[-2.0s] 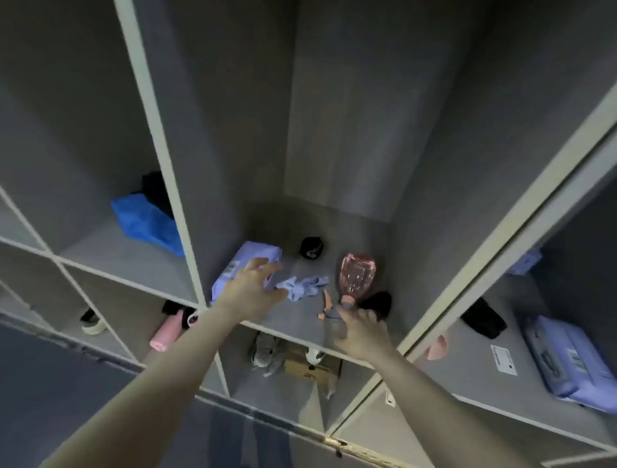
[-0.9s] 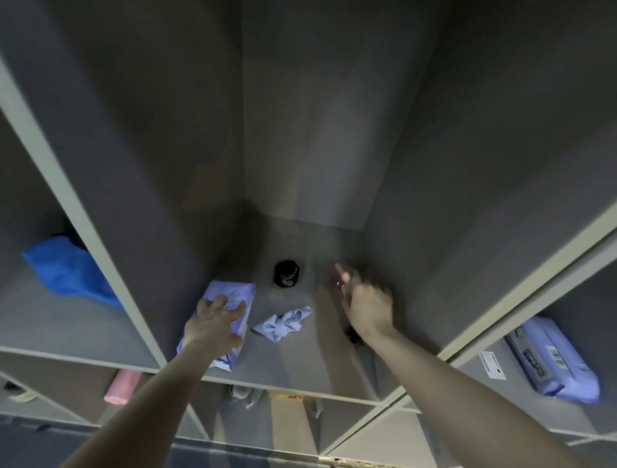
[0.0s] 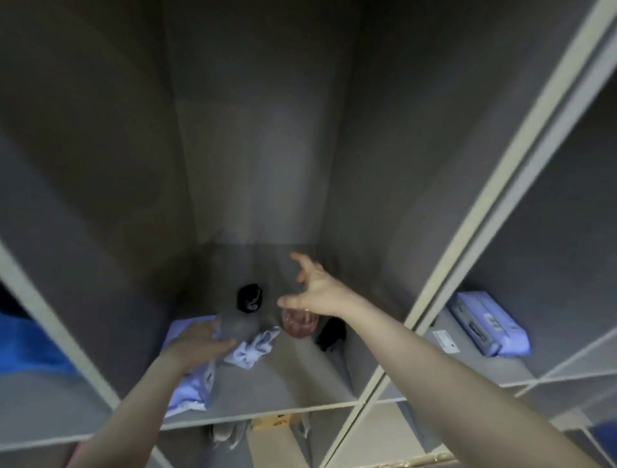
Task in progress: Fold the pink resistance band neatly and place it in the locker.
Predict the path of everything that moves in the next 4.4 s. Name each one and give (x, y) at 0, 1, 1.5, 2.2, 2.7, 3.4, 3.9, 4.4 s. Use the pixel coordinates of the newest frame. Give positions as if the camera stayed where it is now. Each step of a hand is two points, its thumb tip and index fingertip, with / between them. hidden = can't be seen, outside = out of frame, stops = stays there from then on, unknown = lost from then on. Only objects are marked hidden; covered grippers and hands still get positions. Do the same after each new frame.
pink spray bottle with orange and white trigger: hidden (571, 295) (571, 295) (571, 295) (571, 295) (576, 289) (558, 294) (550, 296)
left hand: (237, 340)/(221, 321) (515, 403)/(473, 371) outside outside/(607, 333) (584, 360)/(555, 332) stops
right hand: (278, 303)/(290, 255) (600, 408)/(575, 364) outside outside (588, 337)/(572, 307) (584, 271)/(573, 264) (585, 272)/(572, 266) (597, 288)/(584, 270)

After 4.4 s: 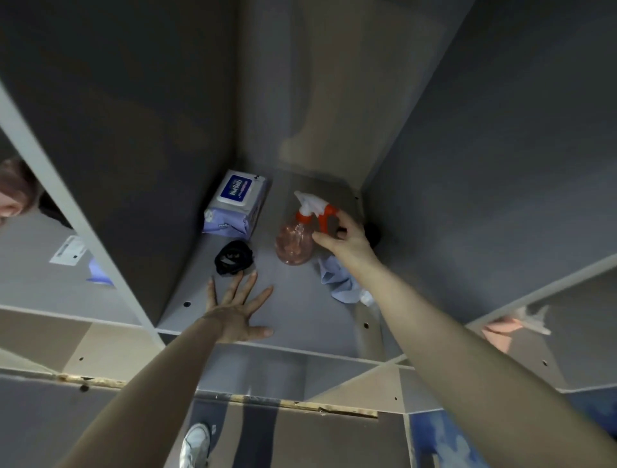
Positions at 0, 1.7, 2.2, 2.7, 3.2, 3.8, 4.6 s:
green spray bottle: (532, 320) (532, 320) (532, 320) (563, 283) (549, 289) (577, 292) (577, 292)
left hand: (273, 330)/(270, 285) (503, 365)/(459, 326) (480, 359)/(448, 313) (469, 356)/(452, 312) (469, 356)/(451, 311) (474, 351)/(459, 319) (507, 346)/(475, 321)
right hand: (312, 234)/(331, 210) (560, 365)/(566, 332) (531, 327)/(540, 292) (578, 289)/(570, 265) (576, 272)/(571, 258) (581, 340)/(601, 307) (506, 338)/(493, 329)

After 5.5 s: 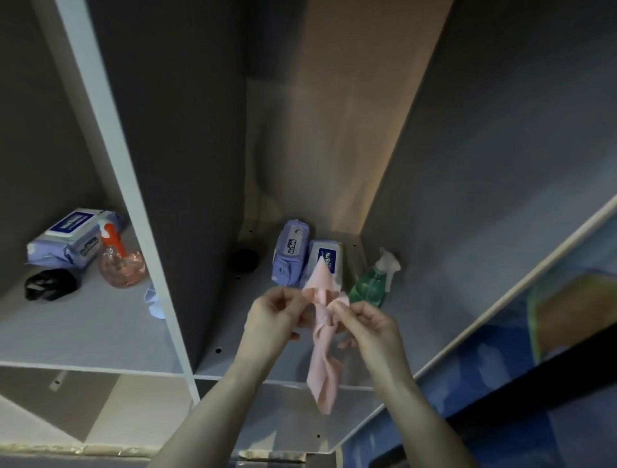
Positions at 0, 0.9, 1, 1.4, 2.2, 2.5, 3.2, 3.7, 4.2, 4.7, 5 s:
pink resistance band: (323, 333) (320, 343) (326, 344) (310, 337) (310, 337) (313, 315) (319, 329) (293, 293) (327, 291) (356, 312) (341, 335)
left hand: (308, 292)/(307, 302) (310, 292)/(317, 286) (312, 296)/(323, 283) (293, 293)/(308, 297) (310, 290)/(307, 304) (302, 272)/(302, 291) (318, 284)/(307, 270) (275, 257)/(292, 274) (272, 258)/(284, 280) (313, 265)/(324, 267) (331, 288)/(333, 261)
right hand: (335, 306)/(332, 315) (314, 324)/(314, 294) (317, 317)/(321, 301) (315, 317)/(328, 327) (320, 324)/(339, 338) (313, 328)/(333, 337) (313, 326)/(324, 330) (374, 293)/(359, 295) (383, 275)/(385, 281) (362, 254)/(343, 271) (353, 275)/(340, 277)

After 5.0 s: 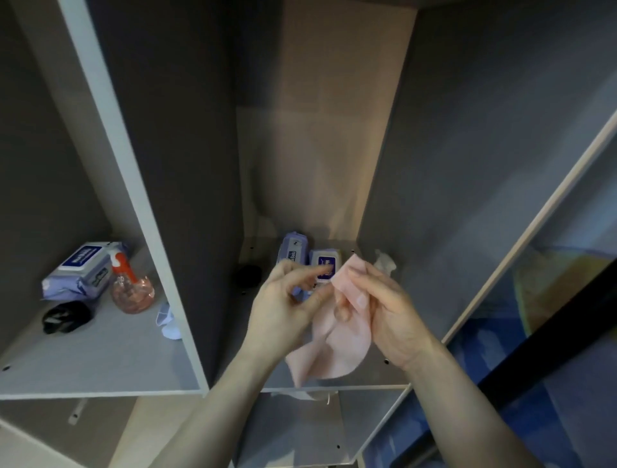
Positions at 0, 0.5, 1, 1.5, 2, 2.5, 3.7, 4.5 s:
pink resistance band: (342, 328) (319, 328) (317, 337) (309, 341) (313, 360) (311, 374) (257, 380) (257, 380)
left hand: (330, 289)/(329, 264) (317, 285)/(332, 280) (319, 285)/(345, 290) (330, 335)/(328, 336) (259, 361)/(258, 360) (241, 363)/(241, 354) (111, 366)/(114, 355) outside
right hand: (347, 274)/(336, 276) (317, 297)/(323, 252) (321, 267)/(319, 272) (348, 289)/(347, 287) (386, 342)/(380, 336) (374, 361)/(367, 358) (220, 363)/(214, 334) (15, 372)/(3, 347)

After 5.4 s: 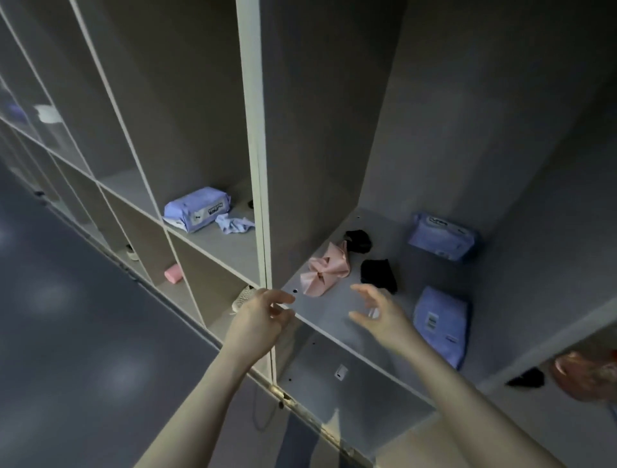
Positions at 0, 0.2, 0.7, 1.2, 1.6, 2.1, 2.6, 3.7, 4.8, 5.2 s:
pink resistance band: (325, 269) (325, 269) (322, 275) (333, 236) (359, 301) (494, 438) outside hidden hidden hidden
left hand: (290, 310)/(294, 300) (300, 289)/(296, 270) (308, 274)/(300, 249) (331, 232)/(311, 207) (364, 270)/(360, 272) (525, 371)/(515, 370) outside unknown
right hand: (350, 314)/(351, 288) (332, 297)/(337, 255) (337, 276)/(329, 256) (348, 247)/(345, 232) (399, 287)/(385, 271) (543, 393)/(555, 398) outside unknown

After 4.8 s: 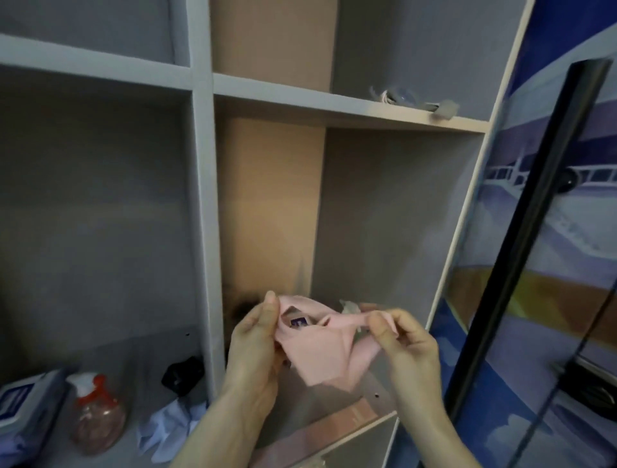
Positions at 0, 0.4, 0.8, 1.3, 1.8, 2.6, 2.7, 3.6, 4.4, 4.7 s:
pink resistance band: (326, 343) (373, 320) (368, 324) (338, 316) (360, 317) (353, 362) (353, 367) (348, 380) (352, 343) (334, 356)
left hand: (277, 292)/(297, 307) (336, 282)/(342, 276) (341, 313)/(322, 259) (324, 297)/(299, 277) (361, 336)/(349, 318) (333, 328)/(327, 342) (326, 330)/(321, 344) (305, 316)/(306, 337) (355, 367)/(339, 333) (301, 331)/(313, 313)
right hand: (367, 317)/(363, 326) (415, 275)/(384, 283) (387, 310)/(388, 299) (353, 328)/(340, 295) (363, 296)/(344, 297) (353, 319)/(345, 322) (354, 316)/(348, 323) (355, 317)/(351, 333) (383, 294)/(357, 299) (357, 315)/(339, 321)

